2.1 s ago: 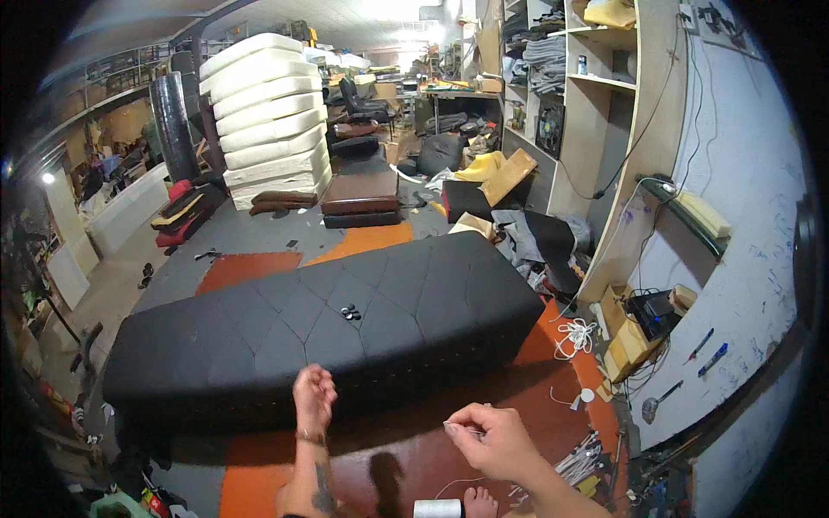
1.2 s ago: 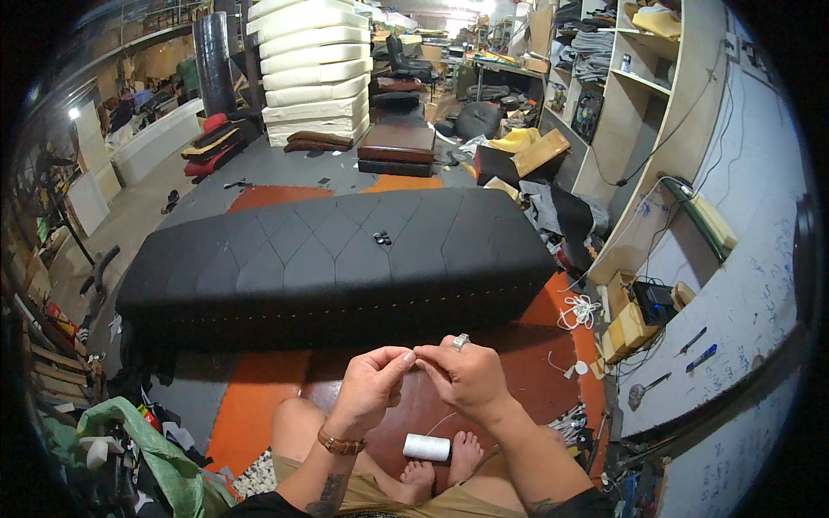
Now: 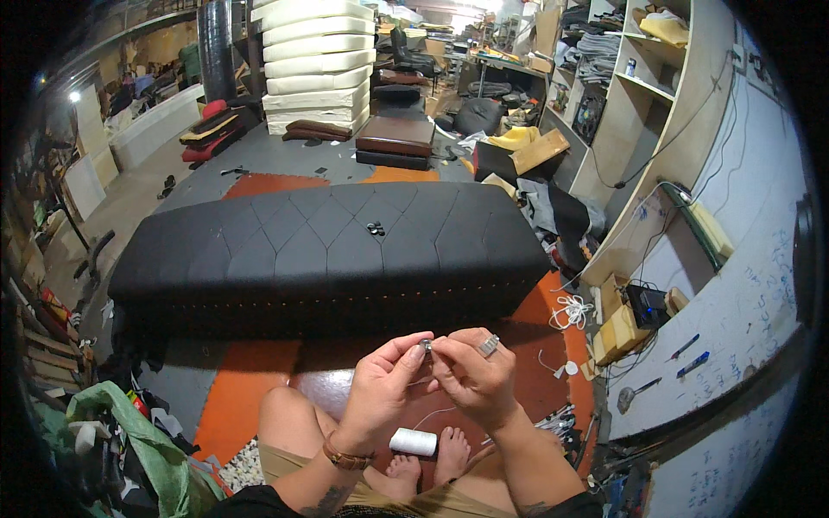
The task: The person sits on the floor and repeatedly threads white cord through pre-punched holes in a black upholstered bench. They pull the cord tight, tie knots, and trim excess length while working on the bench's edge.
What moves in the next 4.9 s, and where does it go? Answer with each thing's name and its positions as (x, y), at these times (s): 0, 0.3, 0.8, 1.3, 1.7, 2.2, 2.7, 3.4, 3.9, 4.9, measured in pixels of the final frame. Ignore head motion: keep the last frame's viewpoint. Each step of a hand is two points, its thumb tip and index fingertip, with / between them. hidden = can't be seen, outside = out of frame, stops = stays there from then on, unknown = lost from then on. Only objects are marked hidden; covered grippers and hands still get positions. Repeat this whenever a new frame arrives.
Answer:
black upholstery button: (425, 344) (427, 345) (429, 349) (421, 353) (426, 352) (430, 352) (422, 351) (421, 356) (415, 362) (411, 374)
length of white cord: (431, 348) (431, 346) (433, 346) (423, 352) (424, 350) (412, 346) (421, 349) (418, 350) (421, 361) (418, 370)
left hand: (417, 348)/(429, 335) (418, 352)/(428, 336) (421, 355)/(432, 338) (416, 352)/(423, 343) (414, 350)/(419, 348) (390, 344)/(389, 343) (413, 357)/(420, 351) (417, 363)/(421, 351) (415, 369)/(413, 368) (415, 386)/(415, 368)
right hand: (438, 356)/(441, 345) (442, 357)/(440, 345) (447, 357)/(437, 346) (427, 363)/(426, 341) (433, 361)/(436, 344) (434, 361)/(432, 342) (433, 357)/(428, 342) (431, 360)/(425, 353) (425, 363)/(422, 359) (422, 375)/(416, 376)

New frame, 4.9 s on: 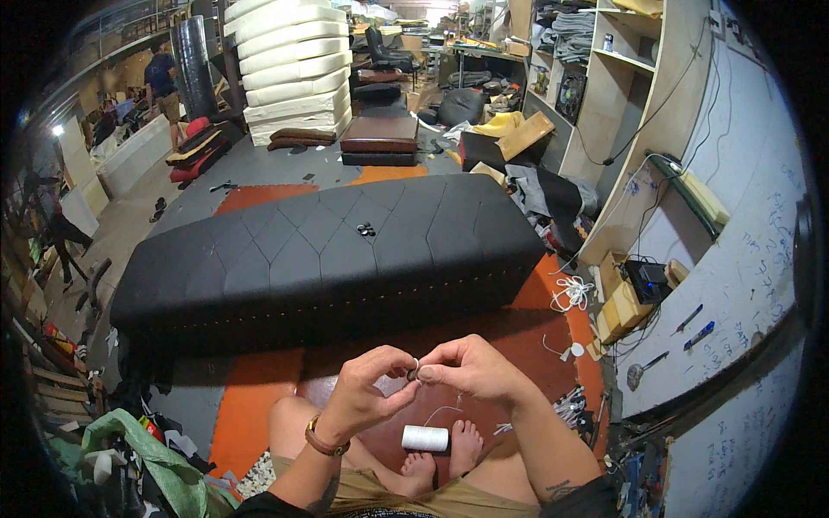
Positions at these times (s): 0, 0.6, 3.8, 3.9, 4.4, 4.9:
black upholstery button: (413, 372) (388, 375) (573, 376) stops
length of white cord: (417, 368) (423, 357) (516, 414) (517, 413) (523, 412) (522, 408)
metal scissors: hidden hidden (473, 512) (479, 502) (499, 441) (491, 484)
left hand: (416, 384)/(413, 366) (405, 382)/(396, 371) (484, 428)/(480, 430) (484, 430)/(479, 432) (485, 430)/(480, 434) (468, 423)/(461, 426)
right hand: (422, 373)/(417, 374) (467, 305)/(462, 336) outside outside/(477, 515) (502, 443)/(498, 458) (485, 495)/(490, 494)

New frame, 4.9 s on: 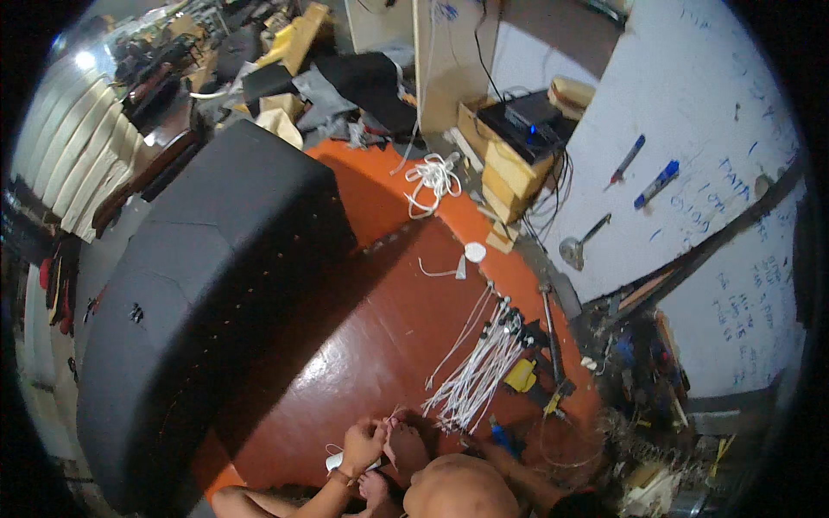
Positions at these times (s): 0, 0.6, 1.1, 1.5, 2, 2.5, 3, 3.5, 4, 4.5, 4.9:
length of white cord: hidden (308, 478) hidden (186, 501) (229, 458) (262, 421) (245, 455) (249, 455) (183, 491) (250, 400) (267, 398)
left hand: (384, 424)/(382, 427) (301, 493)/(310, 495) unknown
right hand: (466, 465)/(473, 456) (439, 404)/(439, 371) outside outside (146, 474)/(159, 478) (173, 385)/(184, 402) (180, 363)/(191, 378) (149, 366)/(168, 375) (139, 457)/(161, 458) (251, 275)/(265, 286) (294, 282)/(303, 292)

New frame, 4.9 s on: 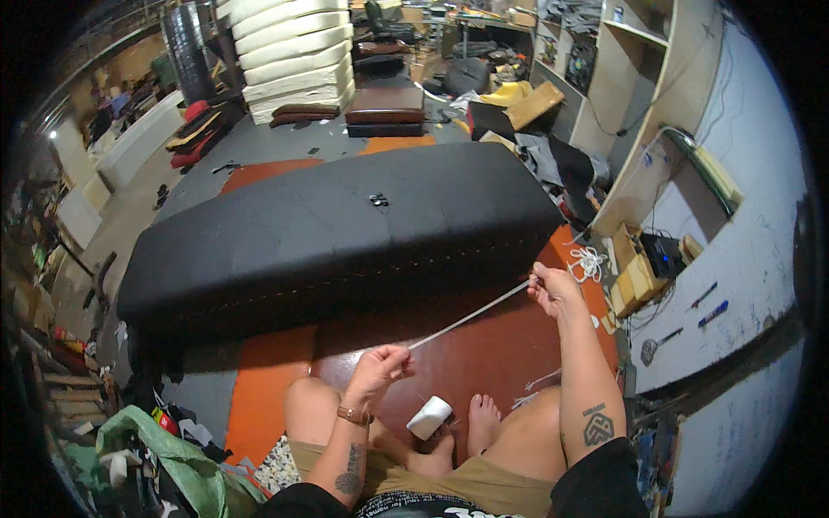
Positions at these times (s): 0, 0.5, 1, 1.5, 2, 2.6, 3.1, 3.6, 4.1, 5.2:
length of white cord: (469, 317) (466, 317) (405, 354) (453, 337) (428, 333) (379, 341) (384, 327) (389, 335) (387, 329) (411, 302)
left hand: (403, 350)/(408, 354) (389, 347)/(404, 348) (374, 338)/(375, 334) (472, 386)/(467, 381) (419, 381)/(418, 376) (372, 344)/(378, 338) (379, 335)/(386, 328) (386, 340)/(391, 335) (386, 335)/(389, 328) (361, 329)/(364, 326)
right hand: (534, 262)/(534, 270) (527, 274)/(531, 283) (440, 370)/(448, 363) (431, 259)/(437, 267) (428, 280)/(436, 284) (395, 319)/(390, 314) (392, 335)/(392, 331) (397, 340)/(400, 340) (398, 335)/(399, 328) (476, 267)/(468, 285)

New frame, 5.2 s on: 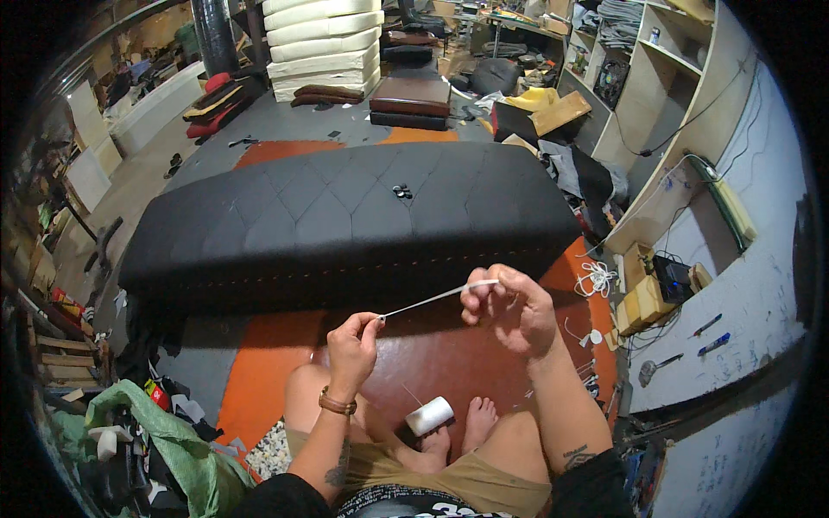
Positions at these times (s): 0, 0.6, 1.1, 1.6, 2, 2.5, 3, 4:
length of white cord: (434, 299) (512, 340) (515, 311) (522, 301) (511, 295) (485, 319) (490, 324) (493, 337)
black upholstery button: hidden hidden hidden hidden (421, 262) (474, 316) (483, 321) (492, 337)
left hand: (377, 321)/(380, 318) (455, 398)/(461, 392) (402, 199)/(399, 190) (405, 200)/(403, 198) (418, 260)/(426, 263) (464, 316)/(471, 312) (475, 325)/(481, 314) (487, 337)/(491, 326)
right hand: (509, 273)/(499, 290) (577, 230)/(574, 244) (522, 305)/(516, 298) (524, 303)/(523, 296) (515, 295)/(514, 290) (492, 327)/(496, 321) (498, 336)/(500, 327) (499, 348)/(499, 330)

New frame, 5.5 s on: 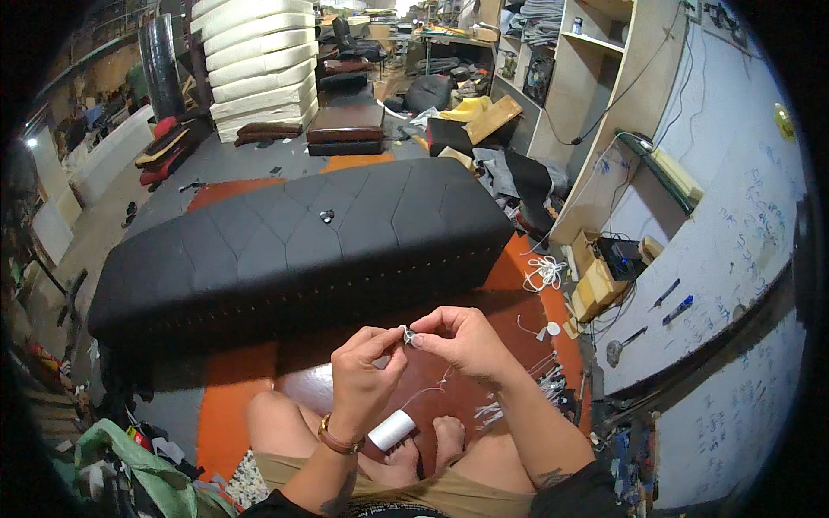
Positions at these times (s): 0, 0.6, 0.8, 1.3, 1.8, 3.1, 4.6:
length of white cord: (409, 338) (397, 375) (396, 378) (351, 335) (331, 333) (489, 410) (487, 423)
black upholstery button: (408, 334) (393, 376) (381, 376) hidden hidden hidden hidden
left hand: (399, 347)/(403, 330) (398, 393)/(393, 371) (387, 390)/(386, 371) (279, 324)/(280, 322) (245, 341)/(243, 339) (470, 417)/(473, 408) (475, 426)/(471, 428)
right hand: (413, 339)/(412, 331) (404, 378)/(401, 377) (410, 384)/(408, 384) (414, 357)/(409, 365) (420, 321)/(417, 338) (499, 408)/(499, 408) (493, 487)/(486, 487)

